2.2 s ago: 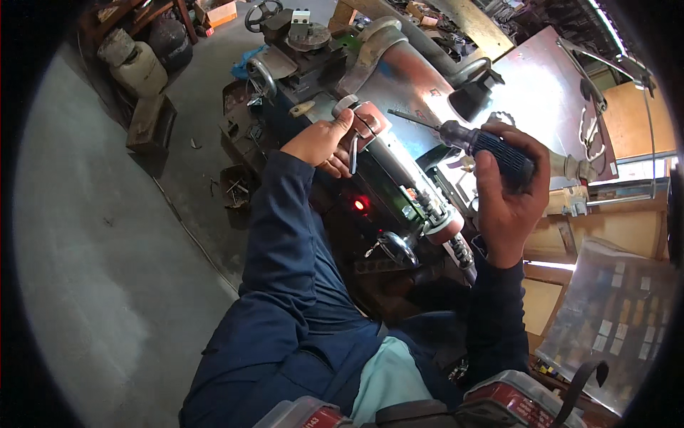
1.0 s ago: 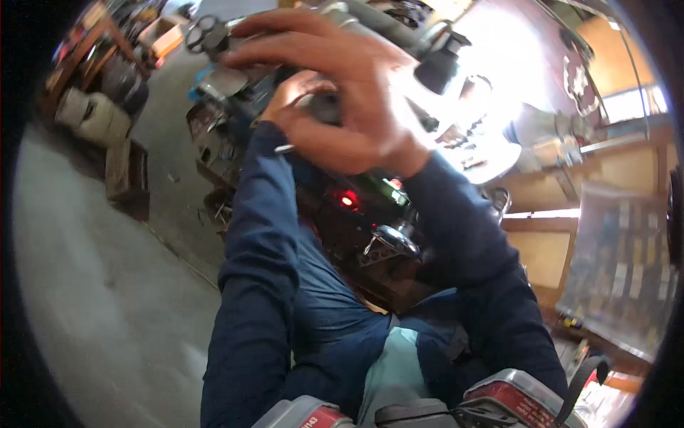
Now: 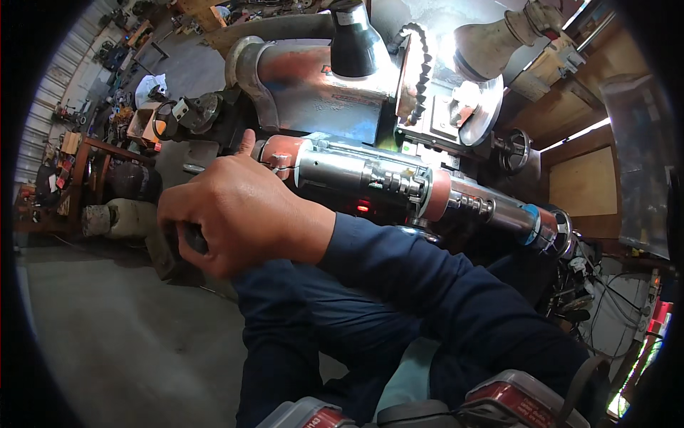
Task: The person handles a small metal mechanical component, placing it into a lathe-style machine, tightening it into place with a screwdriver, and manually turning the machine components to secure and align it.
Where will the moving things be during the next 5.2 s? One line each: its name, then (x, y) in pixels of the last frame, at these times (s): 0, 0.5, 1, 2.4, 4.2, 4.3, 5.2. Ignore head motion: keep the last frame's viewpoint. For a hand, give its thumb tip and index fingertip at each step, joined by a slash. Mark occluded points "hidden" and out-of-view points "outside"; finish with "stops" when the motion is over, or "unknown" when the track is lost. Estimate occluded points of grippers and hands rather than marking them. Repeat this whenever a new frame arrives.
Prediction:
screwdriver with dark blue handle: (197, 238) (184, 256) (183, 250) (187, 252) (327, 155) (257, 172) (210, 193)
round knurled metal knob: hidden hidden hidden (253, 162) (267, 151) (270, 153) hidden
left hand: (254, 124)/(280, 149) (263, 129)/(278, 149) (255, 129)/(271, 153) (252, 123)/(277, 142) (258, 108)/(291, 128) (261, 106)/(299, 124) (275, 100)/(307, 113)
right hand: (191, 248)/(182, 230) (187, 255)/(177, 241) (184, 261)/(179, 241) (187, 245)/(170, 230) (410, 86)/(305, 126) (247, 138)/(252, 150) (203, 219)/(176, 212)

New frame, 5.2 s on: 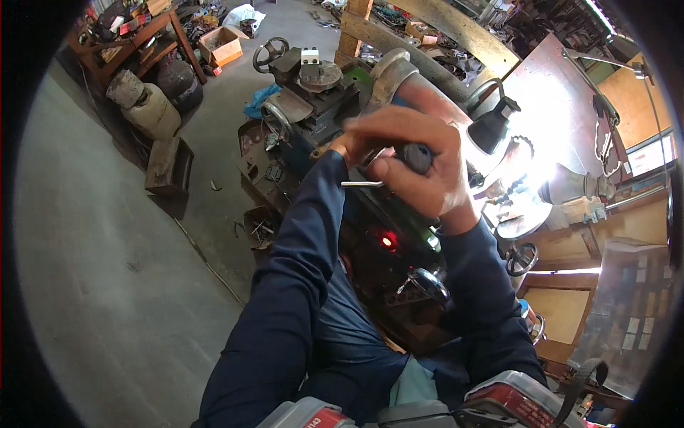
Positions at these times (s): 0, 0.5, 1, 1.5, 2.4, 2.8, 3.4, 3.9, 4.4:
screwdriver with dark blue handle: (411, 157) (396, 171) (555, 304) (545, 400) (479, 402) hidden hidden hidden hidden
round knurled metal knob: hidden hidden (359, 146) hidden hidden hidden (368, 152) (378, 154) (377, 156)
left hand: (402, 116)/(415, 143) (385, 117)/(397, 141) (349, 152)/(352, 179) (339, 180)/(326, 179) (295, 148)/(292, 133) (285, 93)/(291, 98) (370, 109)/(385, 128) (404, 133)/(404, 146) (405, 132)/(406, 146)
right hand: (377, 168)/(355, 142) (373, 139)/(367, 129) (536, 289)/(544, 270) (567, 388)/(568, 382) (475, 403)/(485, 404) (494, 317)/(512, 307) (359, 198)/(370, 178) (370, 190)/(377, 181) (368, 190)/(373, 180)

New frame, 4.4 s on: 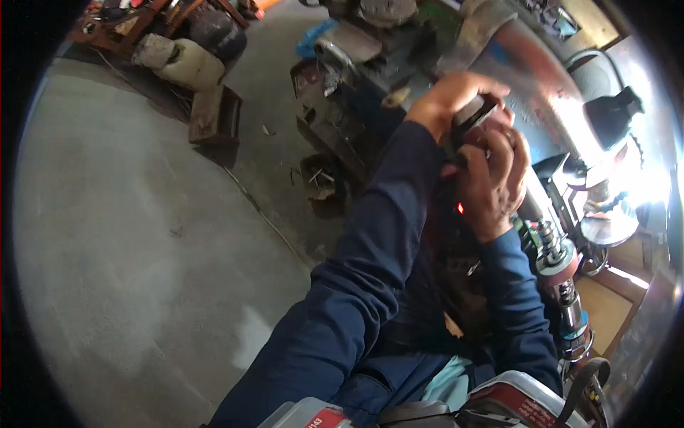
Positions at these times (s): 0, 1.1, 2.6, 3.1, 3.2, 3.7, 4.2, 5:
round knurled metal knob: (470, 112) hidden hidden hidden hidden hidden hidden (494, 120)
small metal hammer: hidden hidden hidden (490, 423) (473, 420) (465, 407) hidden hidden
left hand: (508, 89)/(507, 106) (477, 82)/(476, 88) (379, 48)/(377, 55) (364, 54)/(364, 62) (365, 51)/(366, 60) (341, 55)/(348, 64) (444, 156)/(438, 142) (532, 233)/(544, 217)
right hand: (461, 158)/(470, 148) (471, 267)/(494, 240) (542, 382)/(538, 386) (484, 423)/(485, 425) (469, 420)/(468, 421) (457, 411)/(459, 415) (553, 398)/(560, 395) (592, 322)/(592, 313)

